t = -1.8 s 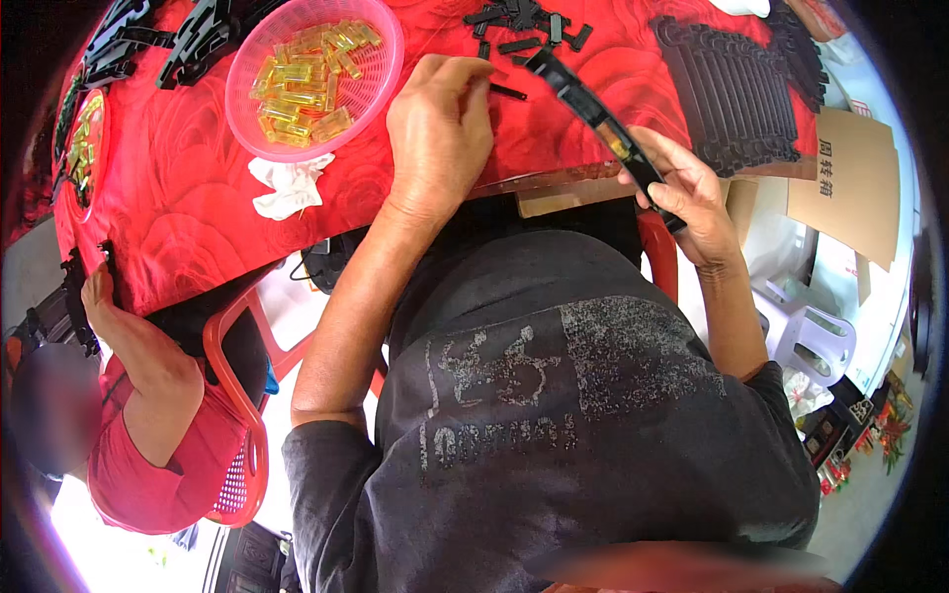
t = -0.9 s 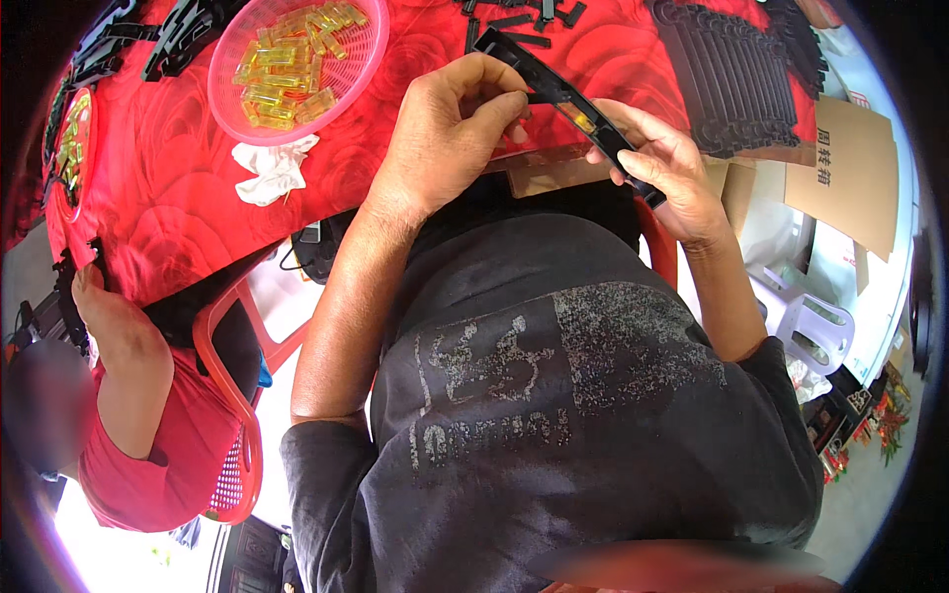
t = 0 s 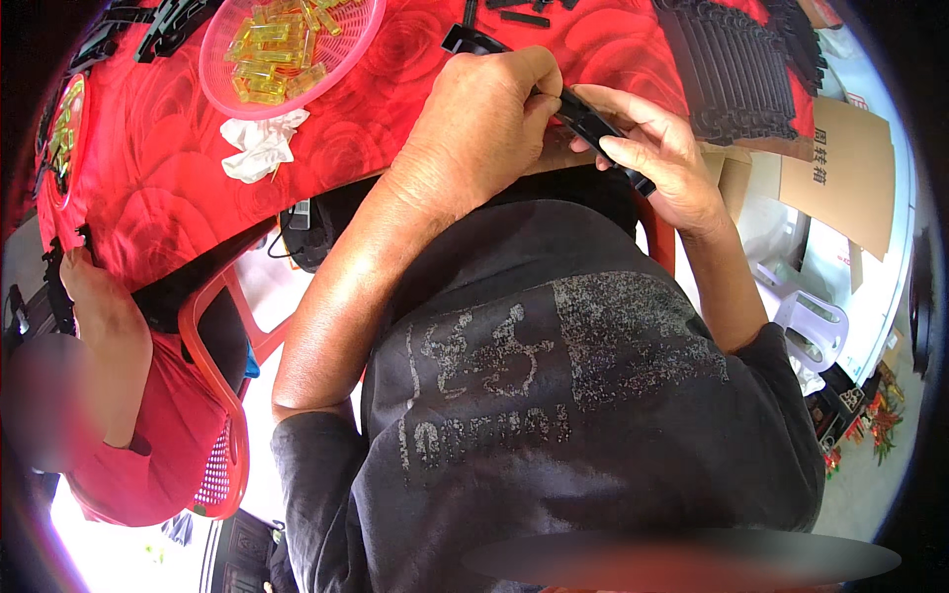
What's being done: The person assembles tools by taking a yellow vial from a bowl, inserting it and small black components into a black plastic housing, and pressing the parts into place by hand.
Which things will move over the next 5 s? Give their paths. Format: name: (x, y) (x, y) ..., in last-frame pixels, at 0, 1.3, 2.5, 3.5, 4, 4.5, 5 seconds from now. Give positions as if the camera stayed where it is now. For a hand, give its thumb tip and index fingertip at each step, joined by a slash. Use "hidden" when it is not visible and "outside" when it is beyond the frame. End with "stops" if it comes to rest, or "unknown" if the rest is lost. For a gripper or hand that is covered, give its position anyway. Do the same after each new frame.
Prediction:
left hand: (550, 99)/(542, 94) (555, 100)/(543, 105) (546, 90)/(539, 80) (532, 88)/(524, 78) (540, 88)/(530, 81) stops

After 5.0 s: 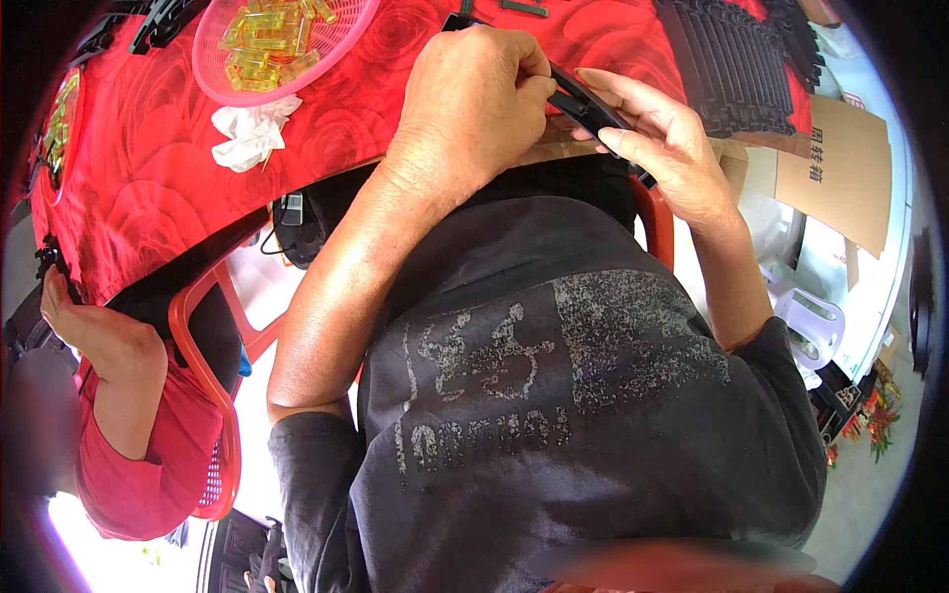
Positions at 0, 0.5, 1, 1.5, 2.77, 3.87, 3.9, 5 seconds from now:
long black plastic housing: (565, 92) (571, 97) (574, 103) (570, 70) (546, 62) (561, 58) (561, 57) (584, 76)
small black plastic strip: (568, 102) (574, 109) (577, 112) (552, 75) hidden (569, 87) (568, 82) hidden
left hand: (539, 83)/(531, 73) (544, 88)/(538, 84) (554, 94)/(537, 87) (532, 89)/(518, 85) (546, 79)/(549, 118) (545, 74)/(537, 67) (540, 67)/(533, 60) (555, 61)/(548, 62)
right hand: (605, 131)/(581, 76) (610, 137)/(586, 75) (605, 136)/(580, 80) (604, 113)/(590, 66) (581, 93)/(574, 54) (578, 109)/(576, 83) (579, 106)/(577, 74) (604, 116)/(595, 60)

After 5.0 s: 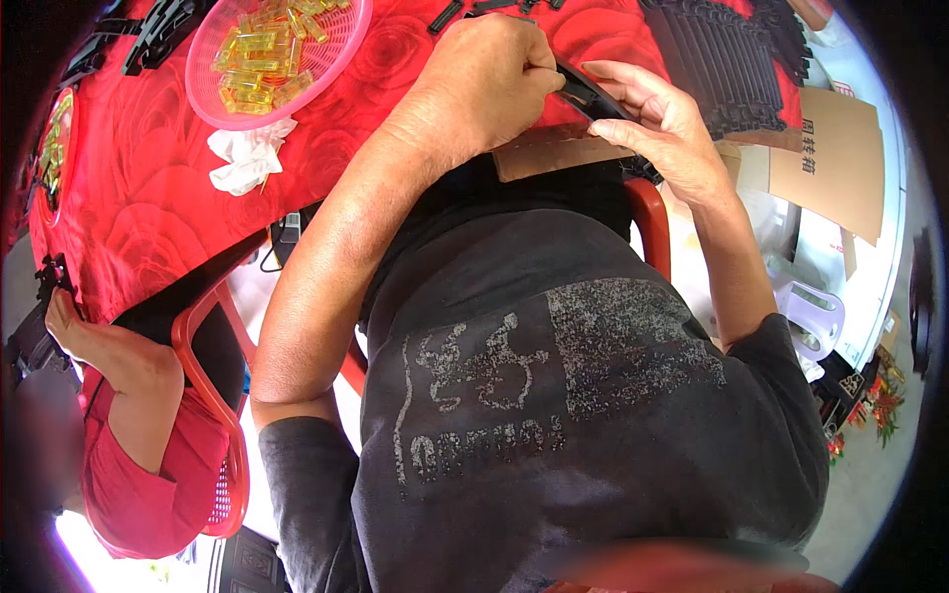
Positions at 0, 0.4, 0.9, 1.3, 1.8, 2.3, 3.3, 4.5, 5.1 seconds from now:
long black plastic housing: (575, 89) (595, 93) (610, 101) (620, 105) (622, 101) (626, 95) (658, 84) (640, 35) (640, 34)
left hand: (546, 75)/(540, 76) (573, 80)/(556, 79) (590, 90)/(572, 89) (588, 97)/(568, 86) (589, 98)/(570, 85) (589, 92)/(575, 83) (644, 74)/(615, 44) (627, 28)/(629, 58) (631, 32)/(632, 59)
right hand: (596, 127)/(586, 71) (615, 131)/(606, 73) (627, 141)/(617, 76) (637, 141)/(629, 75) (637, 141)/(628, 76) (646, 129)/(648, 64) (667, 111)/(690, 75) (638, 79)/(672, 48) (636, 82)/(676, 51)

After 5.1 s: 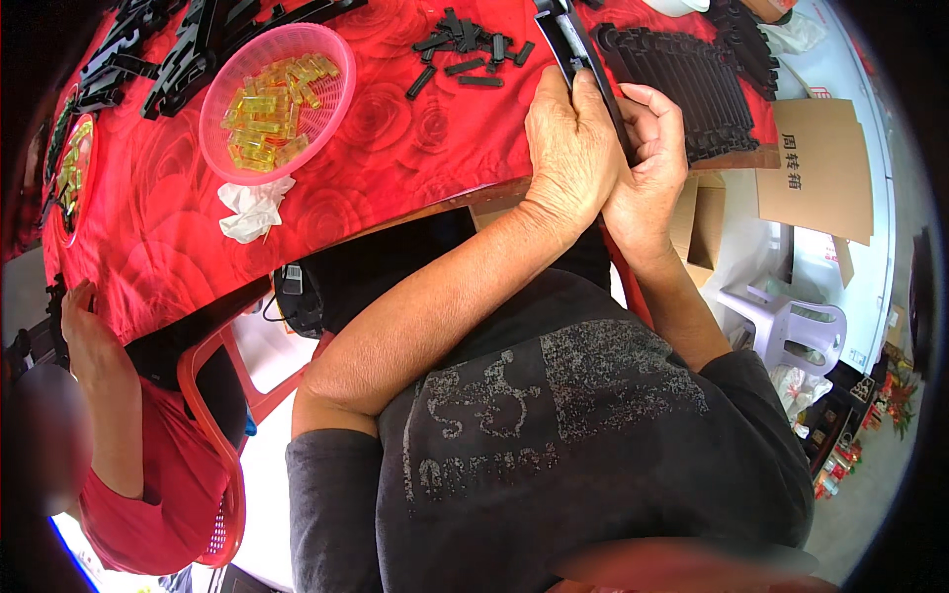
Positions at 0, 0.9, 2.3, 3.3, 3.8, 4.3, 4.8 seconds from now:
long black plastic housing: (592, 77) (595, 77) (590, 90) (597, 127) (592, 148) stops
left hand: (583, 77)/(588, 103) (573, 64)/(596, 95) (592, 102)/(589, 120) (582, 158)/(583, 177) (564, 192)/(580, 199) (566, 182)/(578, 207) (573, 186)/(582, 209)
right hand: (592, 124)/(625, 88) (597, 132)/(627, 99) (590, 131)/(622, 98) (649, 80)/(589, 64) (653, 88)/(596, 69) (651, 91)/(590, 68) (655, 95)/(593, 70)

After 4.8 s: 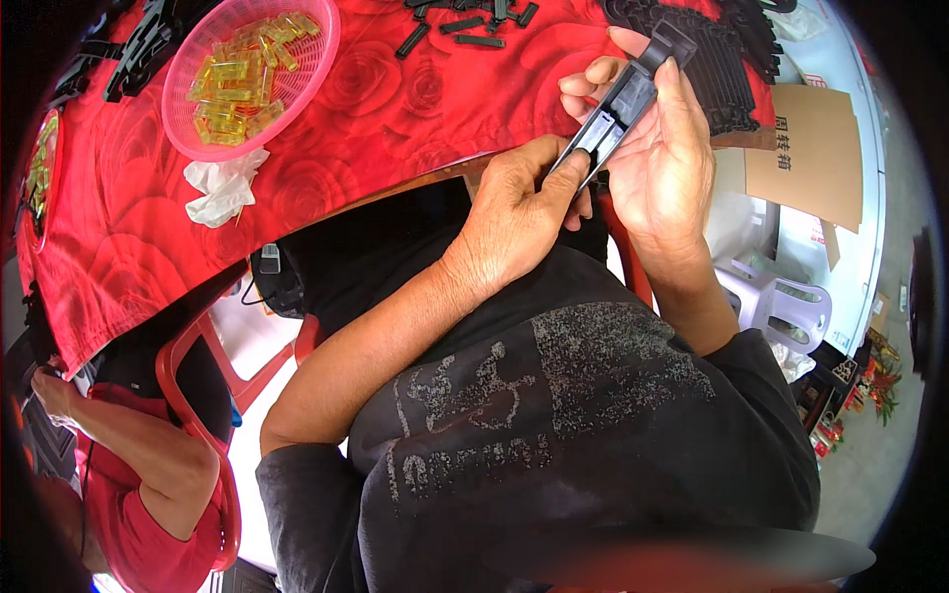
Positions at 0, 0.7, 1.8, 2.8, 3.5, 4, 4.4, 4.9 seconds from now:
long black plastic housing: (608, 125) (597, 126) (605, 137) (608, 152) (600, 154) (591, 146) (590, 142) (584, 147)
left hand: (582, 157)/(588, 181) (587, 143)/(589, 184) (594, 146)/(605, 199) (599, 169)/(603, 187) (590, 174)/(603, 185) (586, 255)/(576, 147) (563, 243)/(585, 142) (555, 247)/(577, 155)
right hand: (678, 70)/(611, 36) (661, 78)/(587, 49) (662, 97)/(586, 64) (671, 103)/(601, 66) (660, 105)/(585, 72) (650, 86)/(580, 62) unknown

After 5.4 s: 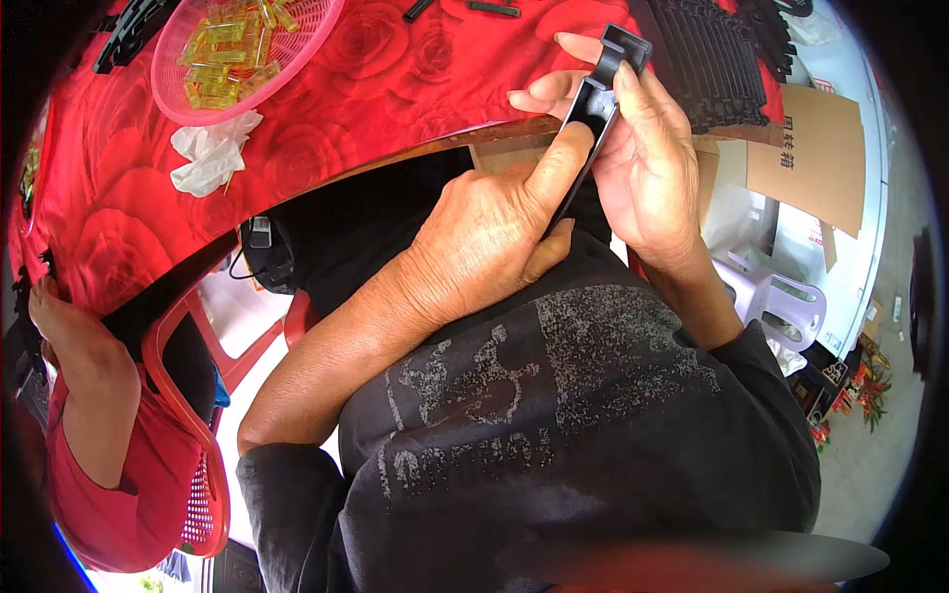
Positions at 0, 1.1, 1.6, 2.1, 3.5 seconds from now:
long black plastic housing: (589, 125) (601, 120) (594, 124) (525, 158) (557, 188)
left hand: (561, 231)/(581, 136) (578, 246)/(591, 128) (551, 225)/(571, 139) (546, 95)/(576, 49) (512, 200)/(510, 176)

